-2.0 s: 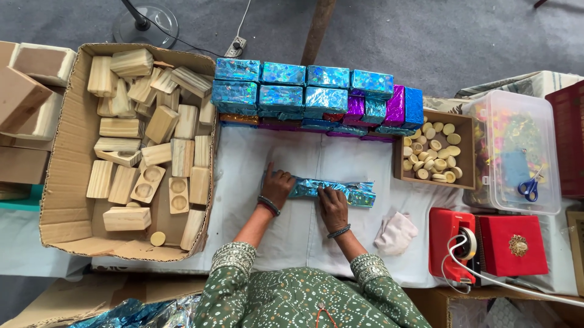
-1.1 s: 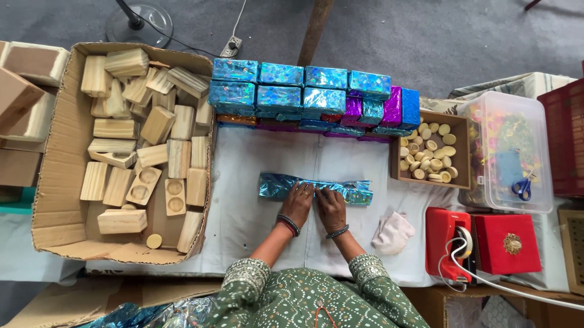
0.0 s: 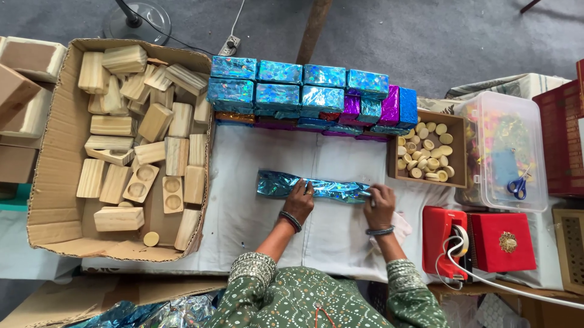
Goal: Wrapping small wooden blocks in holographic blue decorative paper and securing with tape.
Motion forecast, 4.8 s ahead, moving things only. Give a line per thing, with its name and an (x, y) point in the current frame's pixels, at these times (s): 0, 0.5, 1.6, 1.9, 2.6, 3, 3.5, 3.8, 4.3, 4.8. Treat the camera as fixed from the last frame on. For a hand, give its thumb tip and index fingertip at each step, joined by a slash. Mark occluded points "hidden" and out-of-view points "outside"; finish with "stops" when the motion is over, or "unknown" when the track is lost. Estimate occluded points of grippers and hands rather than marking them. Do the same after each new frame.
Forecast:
left hand: (308, 196)/(309, 188) (308, 196)/(308, 192) (308, 196)/(309, 188) (301, 198)/(307, 188) (280, 185)/(282, 186) (259, 189)/(263, 186) (276, 186)/(279, 186) (240, 177)/(242, 172) (265, 181)/(261, 184) (303, 195)/(310, 180)
right hand: (369, 198)/(367, 190) (379, 194)/(379, 187) (328, 196)/(324, 184) (320, 198)/(317, 187) stops

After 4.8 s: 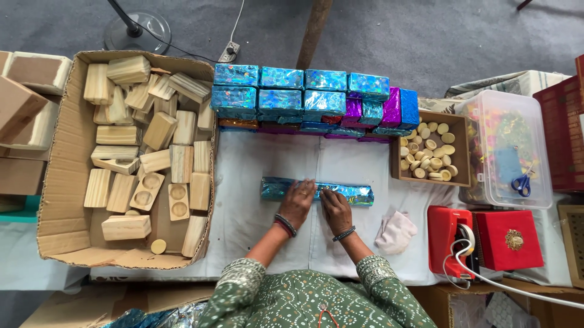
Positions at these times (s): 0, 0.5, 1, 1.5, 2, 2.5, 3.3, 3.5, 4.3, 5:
piece of clear tape: hidden hidden hidden hidden hidden hidden (463, 255) (460, 262) (450, 272) (456, 279)
right hand: (323, 200)/(321, 190) (324, 201)/(321, 190) (328, 205)/(323, 191) (371, 243)/(371, 232) (467, 274)/(463, 272) (459, 260)/(455, 260) (470, 260)/(467, 261) (464, 268)/(460, 270) (456, 275)/(455, 274) (457, 282)/(461, 280)

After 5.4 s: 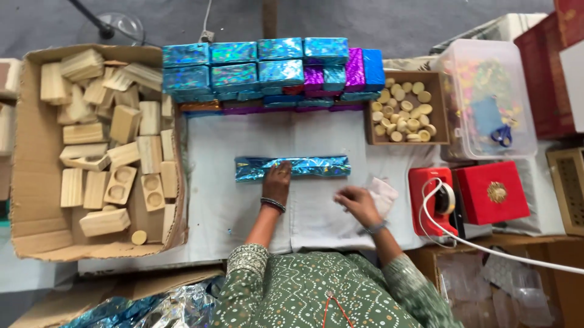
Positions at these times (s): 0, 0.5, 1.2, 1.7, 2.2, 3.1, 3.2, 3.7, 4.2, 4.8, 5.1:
piece of clear tape: (335, 199) (301, 166) (297, 167) hidden hidden hidden hidden hidden hidden hidden hidden
left hand: (287, 175)/(289, 165) (288, 177)/(290, 164) (288, 177)/(289, 163) (287, 176)/(290, 165) (271, 183)/(267, 172) (243, 173)/(246, 173) (244, 168)/(245, 171) (252, 169)/(249, 170) (252, 171)/(239, 162) (248, 175)/(246, 171) (242, 168)/(238, 169)
right hand: (337, 197)/(336, 196) (302, 164)/(304, 163) (298, 165)/(304, 163) (319, 175)/(327, 177) (284, 165)/(283, 160) (276, 168)/(274, 162) (276, 168)/(275, 164) (274, 175)/(272, 166) (277, 181)/(272, 164) (274, 179)/(271, 166) (274, 176)/(272, 168)

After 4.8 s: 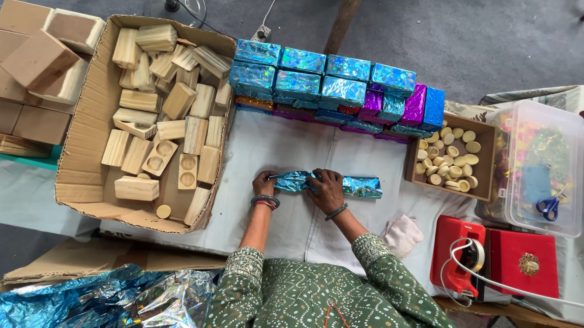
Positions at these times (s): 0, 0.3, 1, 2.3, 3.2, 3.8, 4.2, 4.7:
left hand: (276, 177)/(276, 173) (274, 171)/(269, 169) (288, 173)/(285, 168) (303, 168)/(288, 163) (297, 178)/(299, 168) (313, 182)/(319, 173) (326, 187)/(325, 171) (314, 185)/(312, 164)
right hand: (307, 191)/(306, 178) (306, 188)/(307, 179) (307, 185)/(309, 180) (307, 182)/(310, 178) (310, 185)/(313, 172) (326, 191)/(328, 182) (337, 180)/(333, 176) (333, 183)/(333, 175)

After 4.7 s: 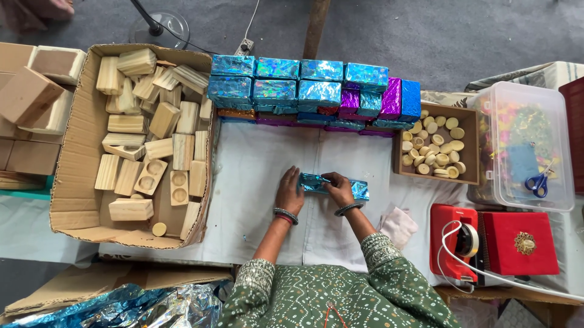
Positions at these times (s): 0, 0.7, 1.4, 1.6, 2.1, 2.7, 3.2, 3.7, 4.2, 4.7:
left hand: (302, 187)/(297, 167) (318, 192)/(310, 167) (321, 194)/(319, 169) (323, 196)/(322, 167) (319, 198)/(314, 172) (324, 193)/(326, 172) (324, 195)/(330, 176) stops
right hand: (322, 183)/(322, 176) (324, 182)/(324, 176) (325, 189)/(324, 178) (327, 191)/(326, 180) (350, 193)/(353, 184) (340, 190)/(337, 184) (342, 193)/(339, 187) (338, 193)/(338, 186) (343, 199)/(338, 189) (344, 199)/(344, 193)

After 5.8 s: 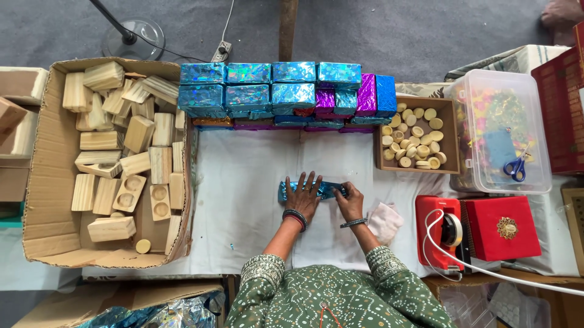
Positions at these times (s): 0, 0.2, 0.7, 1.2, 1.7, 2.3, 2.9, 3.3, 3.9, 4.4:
left hand: (319, 197)/(321, 176) (319, 201)/(317, 175) (310, 194)/(298, 164) (301, 211)/(298, 191) (304, 212)/(302, 186) (300, 211)/(301, 191) (297, 213)/(293, 191) (296, 213)/(294, 191) (295, 213)/(295, 189) (302, 213)/(297, 189)
right hand: (334, 189)/(340, 189) (328, 187)/(332, 183) (314, 190)/(310, 181) (311, 191)/(309, 179) (312, 192)/(310, 177) (316, 196)/(308, 188) (305, 196)/(299, 186) (314, 189)/(311, 177) (308, 201)/(298, 185) (313, 197)/(310, 174)

